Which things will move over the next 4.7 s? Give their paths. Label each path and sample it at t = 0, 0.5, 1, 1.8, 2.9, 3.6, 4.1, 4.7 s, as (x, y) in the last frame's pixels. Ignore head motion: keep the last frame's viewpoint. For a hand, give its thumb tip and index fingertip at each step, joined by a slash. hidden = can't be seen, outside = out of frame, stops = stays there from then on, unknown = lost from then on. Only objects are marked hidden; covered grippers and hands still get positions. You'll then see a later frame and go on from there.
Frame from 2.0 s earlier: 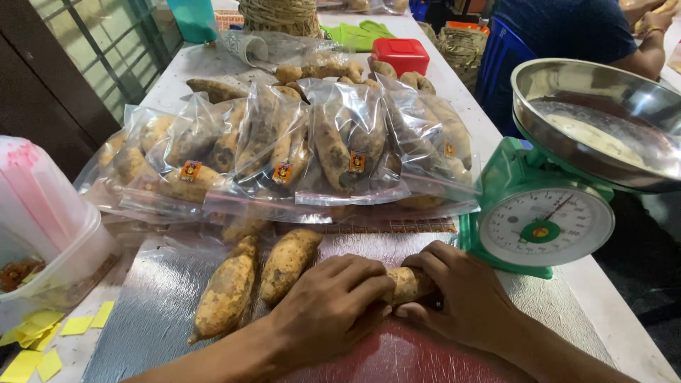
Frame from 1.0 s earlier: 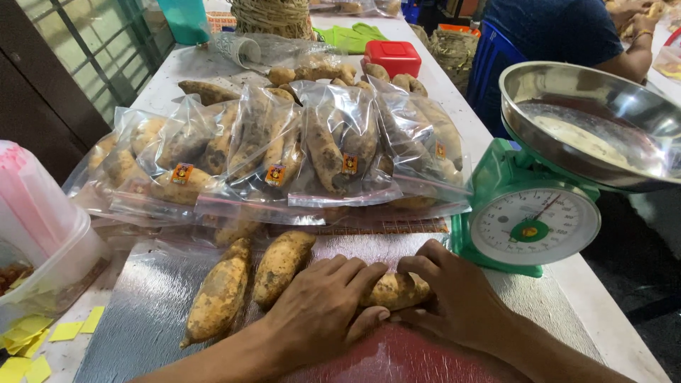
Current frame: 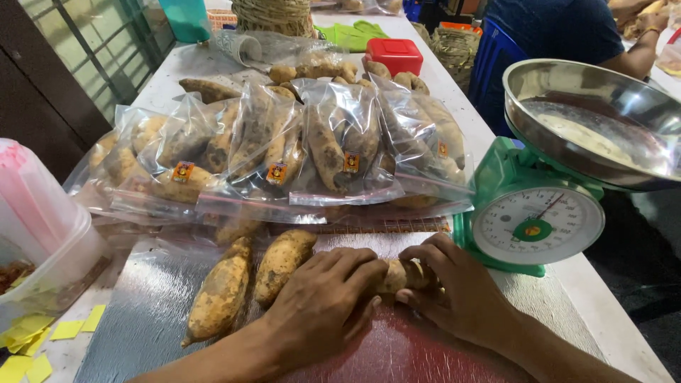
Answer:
left hand: (380, 301)/(386, 268) (373, 297)/(382, 257) (371, 293)/(376, 248) (379, 289)/(377, 260) (367, 310)/(387, 272) (388, 339)/(360, 333) (376, 311)/(390, 302) (373, 299)/(378, 255)
right hand: (396, 298)/(403, 266) (398, 293)/(405, 252) (397, 291)/(404, 253) (391, 305)/(403, 280) (397, 305)/(406, 276) (405, 306)/(402, 270) (410, 307)/(404, 274) (396, 306)/(401, 275)

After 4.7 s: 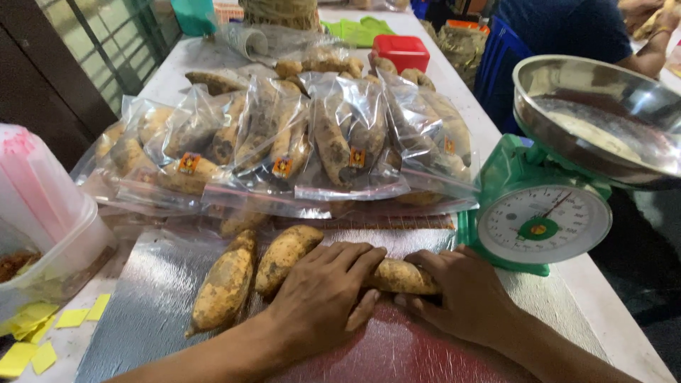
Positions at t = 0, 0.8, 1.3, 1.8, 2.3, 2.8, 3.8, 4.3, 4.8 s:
mottled tan sweet potato: (390, 276) (388, 276) (386, 274) (390, 284) (392, 294) (397, 297) (393, 280) (397, 266) (395, 301)
left hand: (378, 294)/(383, 250) (377, 296)/(383, 253) (377, 295)/(379, 246) (389, 313)/(391, 264) (395, 323)/(396, 270) (378, 302)/(399, 282) (383, 319)/(405, 309) (379, 278)/(379, 231) (399, 325)/(396, 272)
right hand: (399, 301)/(405, 271) (396, 299)/(395, 261) (395, 298)/(396, 257) (407, 307)/(413, 265) (409, 313)/(407, 269) (398, 334)/(401, 278) (401, 313)/(403, 269) (406, 298)/(414, 248) (398, 328)/(398, 277)

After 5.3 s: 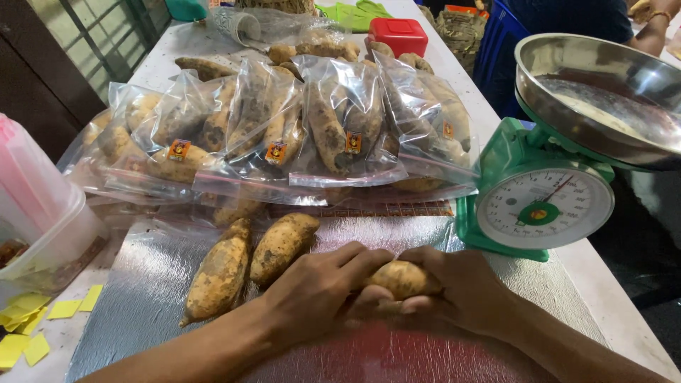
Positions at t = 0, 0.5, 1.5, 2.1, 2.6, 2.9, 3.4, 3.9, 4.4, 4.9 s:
left hand: (384, 288)/(388, 256) (388, 294)/(380, 249) (387, 288)/(404, 262) (386, 295)/(376, 253) (370, 282)/(382, 251) (371, 282)/(386, 261) (388, 297)/(392, 263) (381, 300)/(388, 255) stops
right hand: (398, 315)/(401, 265) (418, 288)/(413, 263) (420, 279)/(408, 262) (405, 299)/(399, 249) (406, 303)/(404, 260) (398, 304)/(405, 266) (392, 303)/(401, 268) (392, 304)/(407, 271) (396, 301)/(399, 255) (424, 357)/(422, 311)

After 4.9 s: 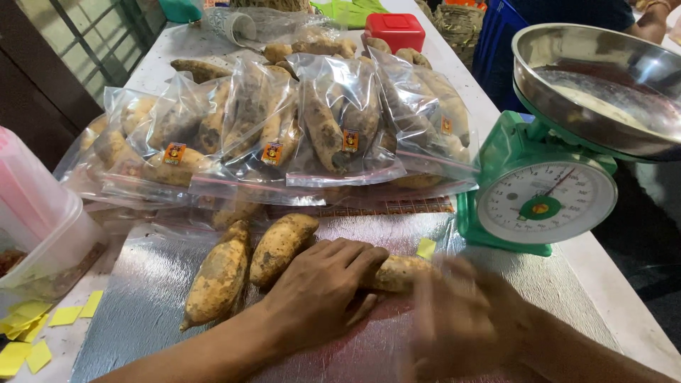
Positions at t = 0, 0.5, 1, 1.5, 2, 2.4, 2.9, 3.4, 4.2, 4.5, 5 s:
mottled tan sweet potato: (392, 273) (389, 274) (387, 277) (388, 279) (386, 280) (390, 275) (392, 292) (396, 278) (390, 266) stops
left hand: (376, 297)/(384, 257) (379, 298)/(387, 256) (385, 294)/(388, 283) (384, 287)/(387, 260) (380, 284)/(381, 270) (389, 299)/(377, 256) (394, 325)/(396, 272) (380, 299)/(398, 289) (385, 287)/(385, 238) (387, 292)/(381, 242) (375, 285)/(385, 238)
right hand: (425, 355)/(422, 308) (403, 301)/(395, 241) (392, 302)/(387, 255) (392, 303)/(391, 259) (393, 306)/(389, 262) (411, 293)/(406, 253) (399, 316)/(400, 266) (407, 297)/(410, 259) (404, 285)/(410, 241) (409, 280)/(413, 238) (396, 294)/(405, 244)

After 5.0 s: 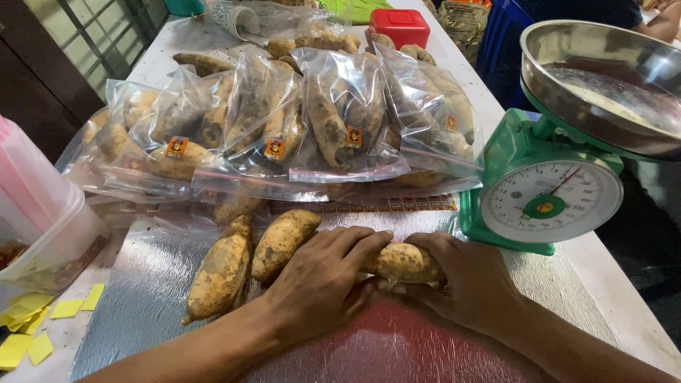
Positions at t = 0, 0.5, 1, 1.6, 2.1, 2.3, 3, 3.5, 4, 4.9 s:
mottled tan sweet potato: (396, 262) (395, 263) (396, 260) (390, 248) (388, 247) (388, 248) (393, 266) (403, 291) (392, 300) (399, 288)
left hand: (378, 280)/(389, 234) (386, 277)/(391, 268) (385, 276)/(388, 247) (375, 270)/(382, 233) (375, 271)/(383, 230) (376, 271)/(382, 230) (391, 292)/(366, 264) (394, 313)/(422, 300) (412, 313)/(373, 320) (377, 297)/(409, 276)
right hand: (398, 290)/(407, 240) (392, 294)/(401, 247) (390, 291)/(401, 246) (399, 266)/(409, 228) (399, 264)/(410, 229) (399, 264)/(409, 230) (400, 294)/(407, 249) (413, 313)/(413, 266) (409, 315)/(403, 269) (407, 307)/(405, 259)

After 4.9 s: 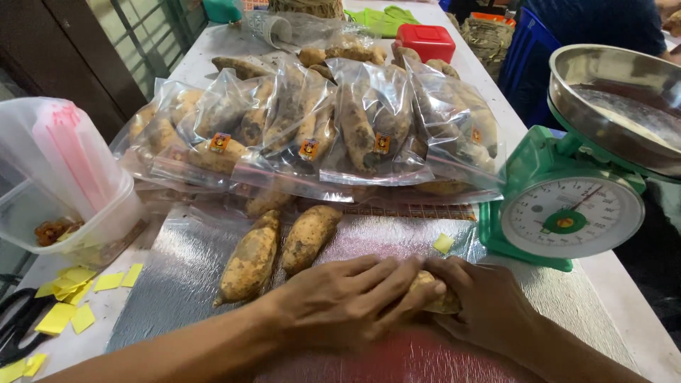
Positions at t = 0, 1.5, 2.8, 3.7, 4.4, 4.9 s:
mottled tan sweet potato: (419, 292) (423, 281) (417, 257) stops
left hand: (402, 296)/(434, 278) (434, 304)/(434, 247) (409, 270)/(408, 247) (406, 270)/(413, 250) (400, 273)/(410, 232) (406, 273)/(423, 249)
right hand: (423, 313)/(424, 265) (427, 306)/(427, 257) (421, 283)/(431, 241) (432, 283)/(428, 242) (417, 285)/(424, 242) (421, 282)/(432, 239)

